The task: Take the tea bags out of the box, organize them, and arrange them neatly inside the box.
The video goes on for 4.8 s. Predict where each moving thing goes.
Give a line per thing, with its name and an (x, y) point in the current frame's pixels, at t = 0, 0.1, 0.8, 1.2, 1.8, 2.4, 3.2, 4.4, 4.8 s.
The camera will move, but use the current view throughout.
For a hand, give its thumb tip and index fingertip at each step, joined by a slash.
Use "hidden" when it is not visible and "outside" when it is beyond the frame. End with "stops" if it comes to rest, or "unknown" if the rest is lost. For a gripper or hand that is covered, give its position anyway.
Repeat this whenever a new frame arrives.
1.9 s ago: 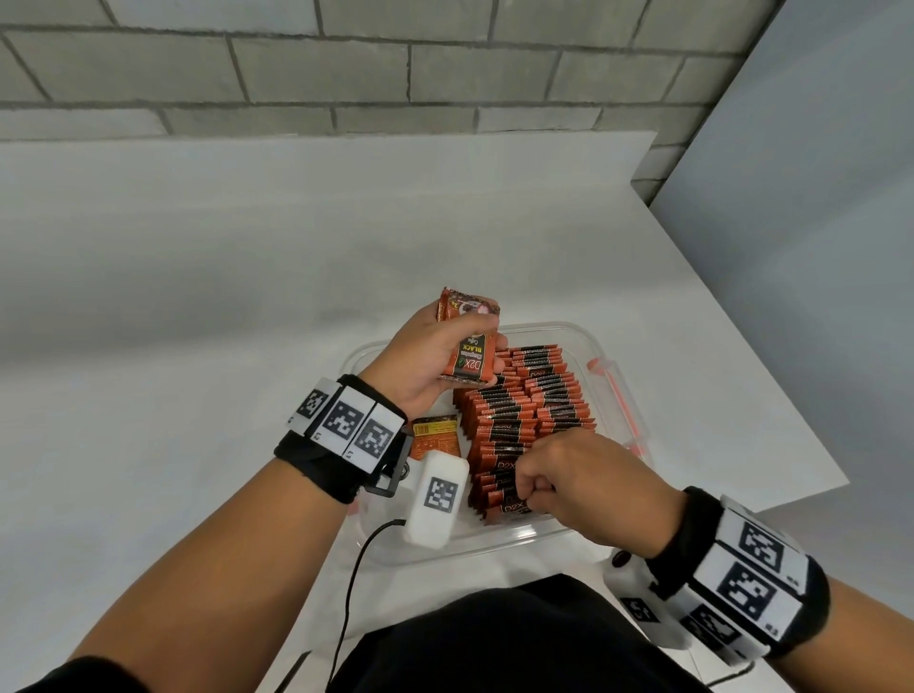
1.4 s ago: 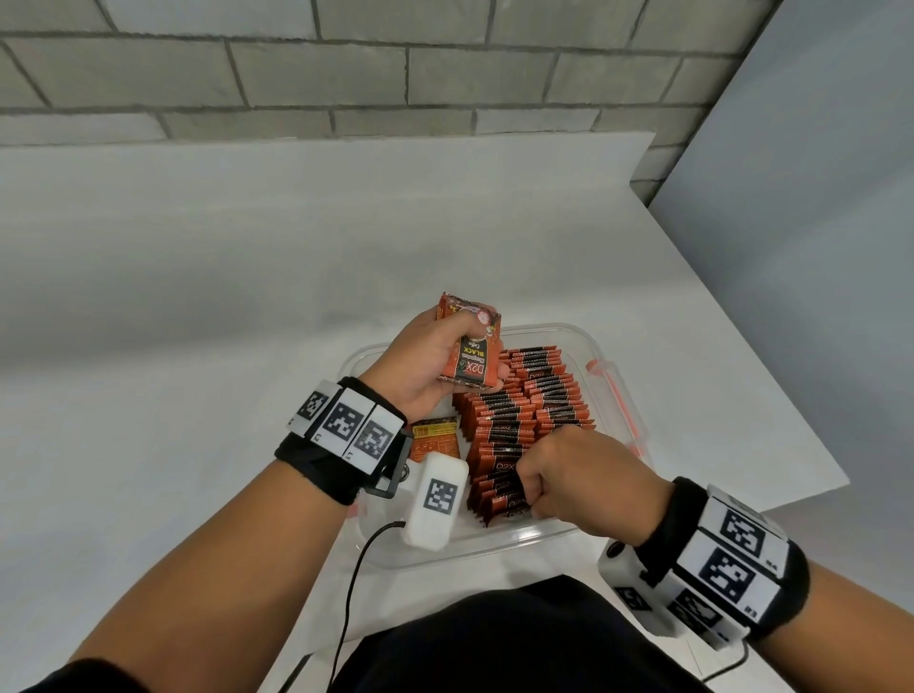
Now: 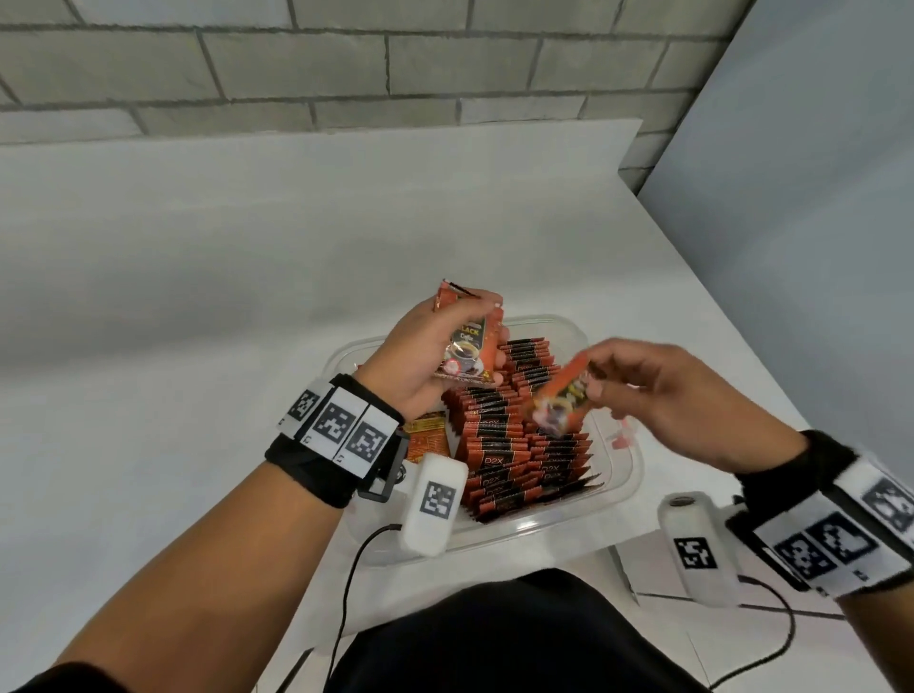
small bunch of orange sachets: (468, 336) (462, 335) (470, 342) (471, 345) (494, 348) (490, 341) (481, 349) (476, 352) (476, 356)
orange and black sachet: (564, 397) (575, 443) hidden hidden hidden hidden hidden hidden hidden
orange and black sachet: hidden hidden hidden hidden (514, 368) (541, 337) (578, 489) hidden hidden
left hand: (501, 306)/(508, 301) (493, 304)/(501, 302) (496, 313)/(505, 310) (497, 321)/(509, 312) (533, 354)/(535, 329) (525, 384)/(529, 344) (504, 332)/(509, 322) stops
right hand: (584, 383)/(563, 375) (588, 422)/(558, 422) (570, 464)/(557, 468) (573, 473)/(572, 471) (535, 357)/(539, 329) (569, 334)/(561, 331) (594, 468)/(568, 479) (588, 453)/(579, 476) (575, 458)/(575, 476)

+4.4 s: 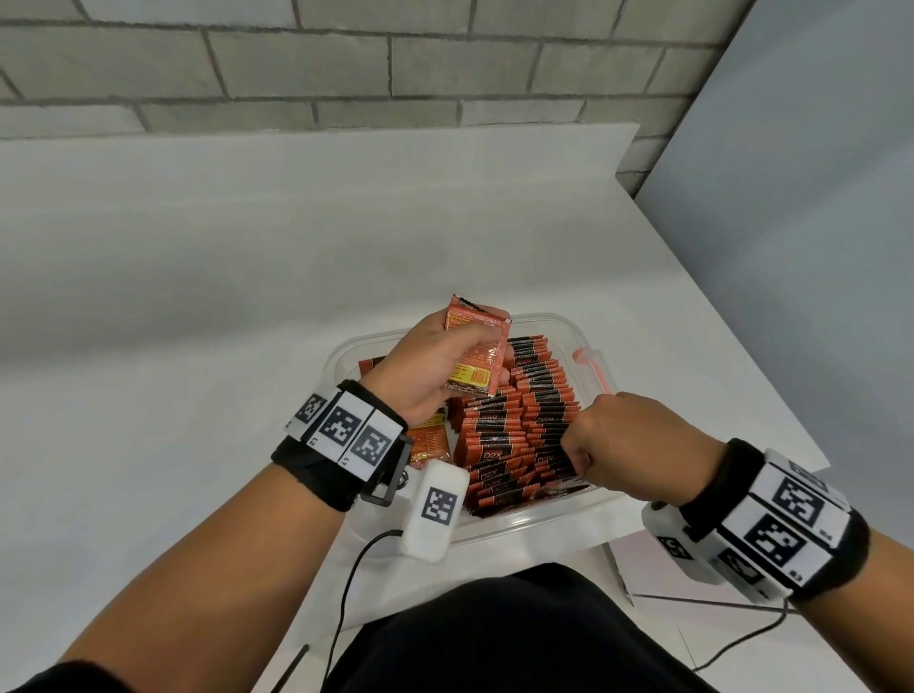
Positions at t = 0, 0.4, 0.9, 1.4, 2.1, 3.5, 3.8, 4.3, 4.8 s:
small bunch of orange sachets: (477, 349) (477, 352) (476, 351) (491, 346) (471, 304) (459, 322) (460, 327) (476, 332) (533, 313)
orange and black sachet: hidden hidden hidden (511, 362) (521, 345) (498, 501) hidden hidden hidden
left hand: (501, 329)/(505, 321) (501, 330)/(506, 323) (494, 342)/(504, 319) (533, 356)/(536, 337) (517, 343)/(516, 308) (467, 303)/(478, 301) (467, 308)/(478, 307) (490, 319)/(489, 304) (511, 297)/(516, 325)
right hand: (586, 449)/(578, 472) (574, 454)/(573, 472) (569, 450)/(578, 456) (534, 362)/(538, 348) (534, 356)/(545, 337) (503, 489)/(495, 491) (501, 492)/(503, 494) (504, 491)/(513, 486) (562, 325)/(558, 331)

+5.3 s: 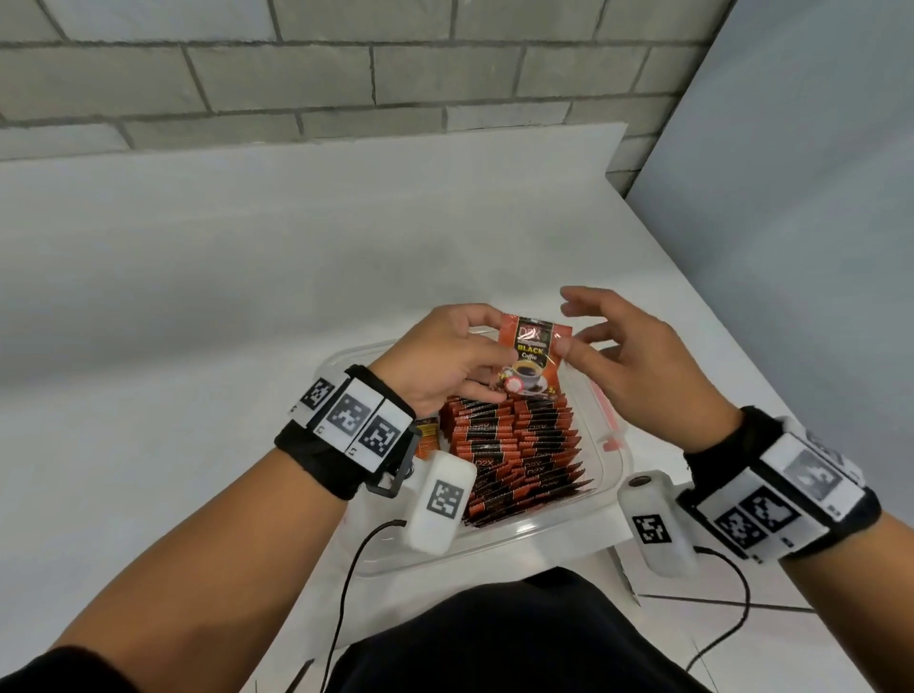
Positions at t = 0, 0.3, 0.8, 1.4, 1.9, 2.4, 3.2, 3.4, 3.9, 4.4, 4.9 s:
small bunch of orange sachets: (531, 357) (558, 417) (569, 486) hidden hidden hidden hidden hidden hidden hidden hidden
orange sachet with yellow label: (427, 436) (427, 436) (427, 436) (427, 436) (427, 436) (427, 436) (427, 436) (427, 436) (427, 436) (374, 467) (330, 493)
orange and black sachet: (372, 383) (372, 383) (372, 383) (372, 383) (372, 383) (372, 383) (372, 383) (372, 383) (362, 387) (354, 407) (372, 432)
left hand: (519, 359)/(521, 341) (475, 331)/(474, 350) (470, 379)/(458, 417) (477, 384)/(485, 408) (473, 385)/(484, 406) (473, 384)/(483, 405) (327, 400)/(328, 381) (326, 399)/(326, 386) stops
right hand: (555, 342)/(553, 296) (572, 412)/(558, 405) (578, 470)/(549, 484) (574, 462)/(564, 480) (573, 459)/(573, 478) (576, 454)/(574, 469) (382, 430)/(401, 425) (392, 453)/(386, 446) (368, 414)/(369, 403) (353, 394)/(353, 378) (368, 456)/(366, 421)

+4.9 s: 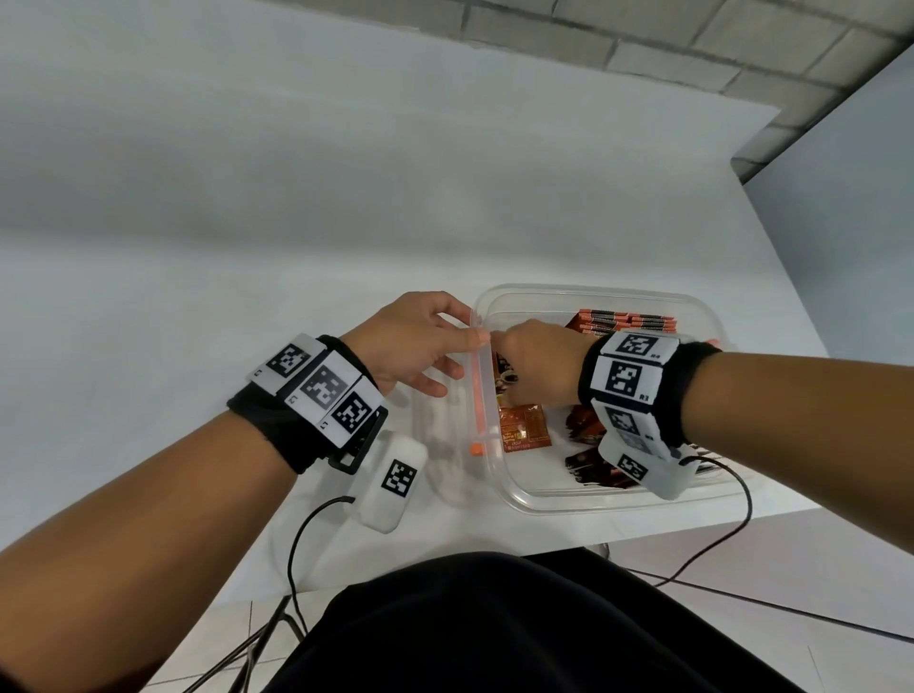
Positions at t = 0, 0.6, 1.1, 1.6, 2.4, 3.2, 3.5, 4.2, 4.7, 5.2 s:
orange sachet with yellow label: (523, 427) (532, 458) (564, 375) (632, 326) (671, 320) (660, 309) (644, 329) (660, 474) hidden hidden
orange and black sachet: (504, 373) (506, 424) (531, 367) (622, 346) (663, 339) (648, 322) (633, 309) (623, 315) (628, 321) (614, 322)
left hand: (491, 329)/(480, 322) (492, 328)/(481, 323) (494, 289)/(478, 271) (658, 318)/(672, 309) (725, 328)/(721, 310) (701, 317)/(705, 300) (681, 328)/(689, 297) (664, 294)/(675, 291) (670, 302)/(679, 302) (639, 314)/(648, 303)
right hand: (499, 396)/(495, 360) (512, 445)/(491, 399) (556, 361)/(561, 362) (679, 312)/(665, 295) (743, 322)/(750, 286) (728, 315)/(734, 287) (721, 321)/(723, 304) (718, 469)/(694, 468) (711, 461)/(699, 470) (703, 471)/(702, 469)

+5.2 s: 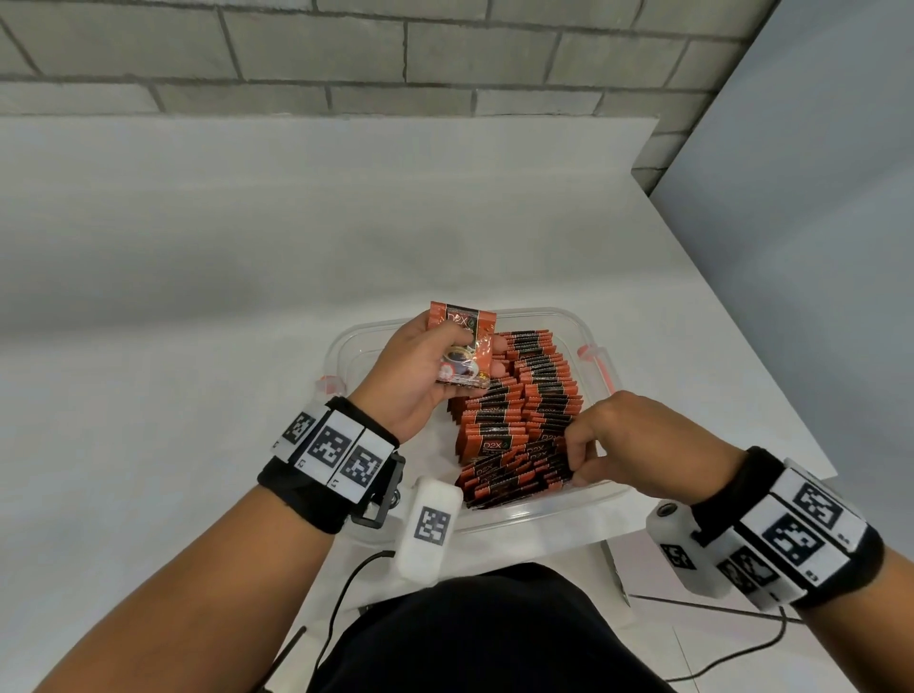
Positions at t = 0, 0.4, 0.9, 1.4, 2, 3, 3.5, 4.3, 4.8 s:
orange and black sachet: (463, 344) (489, 354) (522, 474) (496, 493) hidden hidden hidden hidden hidden
left hand: (469, 334)/(485, 321) (494, 356)/(498, 333) (456, 349)/(442, 380) (490, 394)/(487, 430) (491, 387)/(489, 411) (473, 344)/(484, 380) (474, 336)/(498, 378) (472, 329)/(500, 368) (473, 323)/(507, 362)
right hand: (571, 479)/(569, 477) (538, 373)/(534, 345) (528, 455)/(518, 457) (503, 476)/(494, 482) (515, 477)/(510, 487) (563, 354)/(550, 367) (555, 352)/(543, 379) (561, 333)/(534, 367) (556, 329)/(532, 364)

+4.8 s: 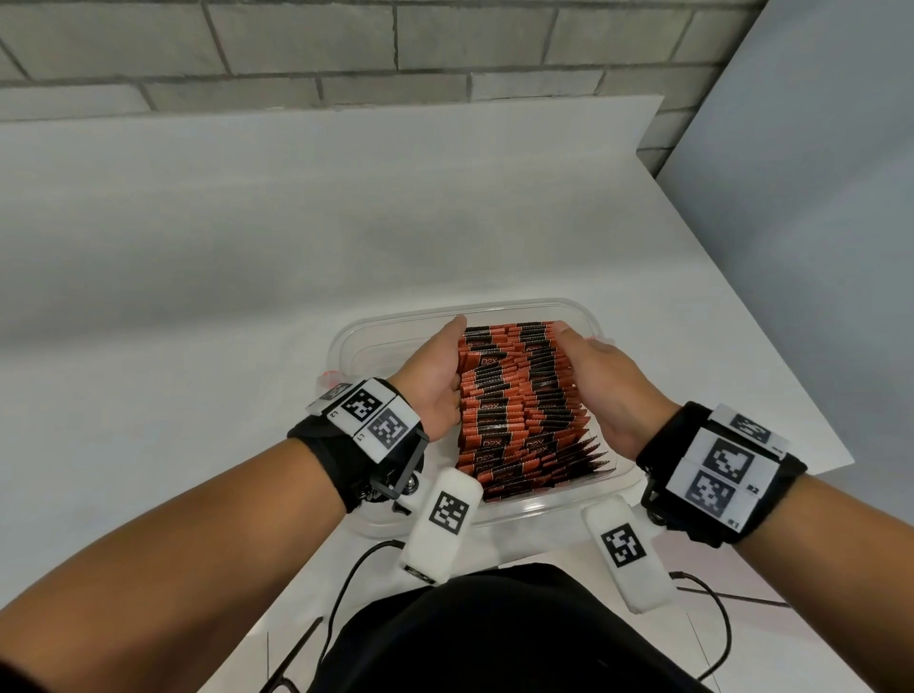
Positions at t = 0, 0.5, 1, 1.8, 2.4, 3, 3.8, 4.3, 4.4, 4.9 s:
left hand: (469, 317)/(506, 356) (471, 314)/(494, 353) (468, 331)/(482, 370) (463, 315)/(495, 346) (461, 324)/(486, 355) (497, 362)/(512, 406) stops
right hand: (555, 321)/(531, 357) (545, 317)/(524, 355) (541, 314)/(529, 346) (549, 313)/(527, 345) (548, 314)/(522, 353) (549, 406)/(567, 361) (554, 422)/(550, 349) (571, 426)/(566, 436) (569, 426)/(566, 433) (566, 420)/(558, 433)

